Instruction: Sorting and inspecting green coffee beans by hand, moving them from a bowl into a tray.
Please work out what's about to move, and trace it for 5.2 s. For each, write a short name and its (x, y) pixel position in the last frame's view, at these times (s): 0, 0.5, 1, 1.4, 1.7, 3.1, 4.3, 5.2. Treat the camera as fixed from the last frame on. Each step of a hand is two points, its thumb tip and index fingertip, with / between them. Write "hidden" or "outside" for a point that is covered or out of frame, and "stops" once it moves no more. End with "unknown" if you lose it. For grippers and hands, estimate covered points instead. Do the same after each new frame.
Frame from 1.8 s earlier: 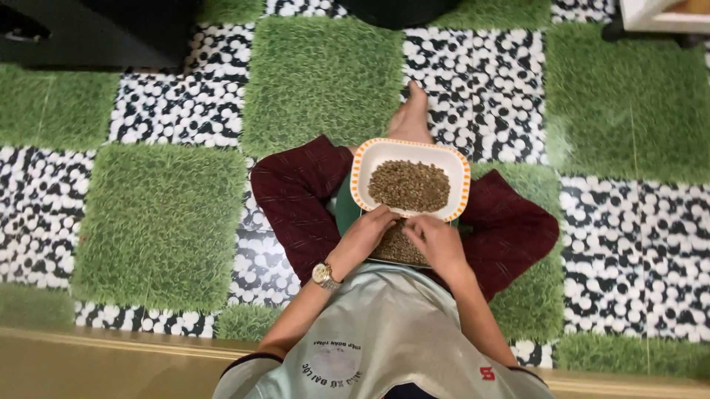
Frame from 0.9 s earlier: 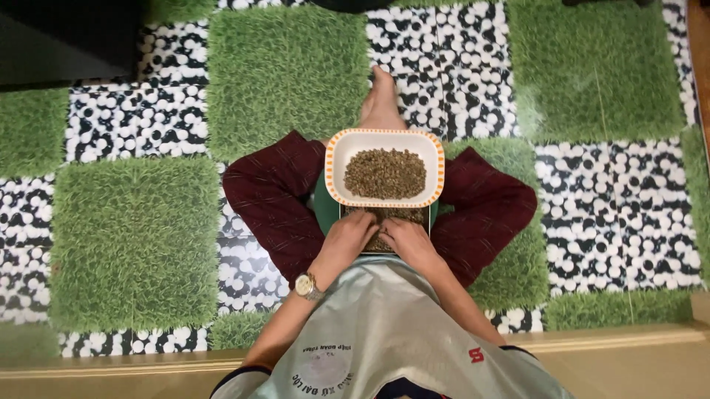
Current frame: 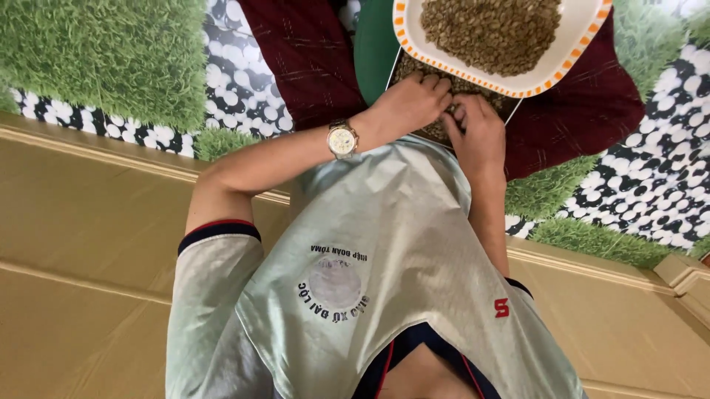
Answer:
left hand: (435, 99)/(434, 93) (412, 103)/(437, 89) (449, 110)/(451, 104) (467, 78)/(473, 66) (425, 90)/(437, 73) (466, 99)/(470, 87) (470, 21)/outside (469, 108)/(472, 100)
right hand: (445, 121)/(452, 102) (446, 115)/(450, 111) (468, 108)/(472, 107) (480, 99)/(488, 92) (452, 105)/(461, 81) (476, 98)/(477, 88) (524, 38)/(520, 18) (461, 124)/(490, 99)

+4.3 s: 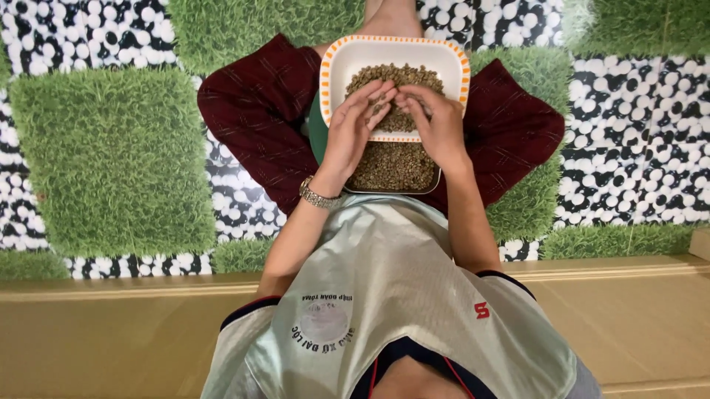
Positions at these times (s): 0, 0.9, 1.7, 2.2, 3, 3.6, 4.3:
left hand: (365, 102)/(381, 81) (390, 156)/(392, 150) (391, 148)/(393, 136) (394, 145)/(395, 137) (397, 142)/(394, 141) (392, 145)/(393, 142) (392, 146)/(394, 140)
right hand: (412, 99)/(403, 88) (406, 169)/(420, 144) (401, 152)/(401, 141) (404, 149)/(403, 142) (404, 150)/(402, 142) stops

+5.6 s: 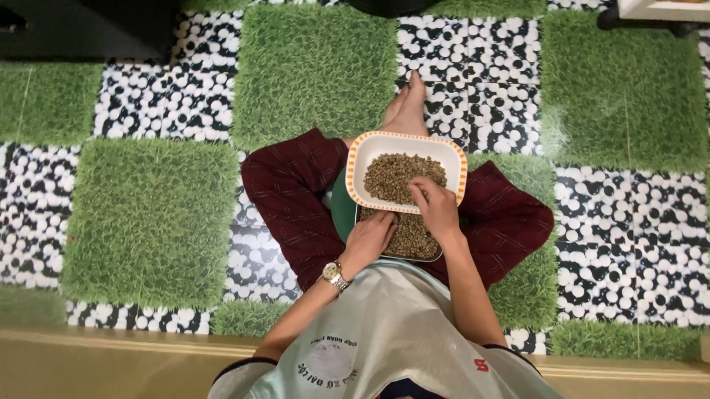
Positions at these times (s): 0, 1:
right hand: (413, 186)/(411, 182) (399, 237)/(402, 225)

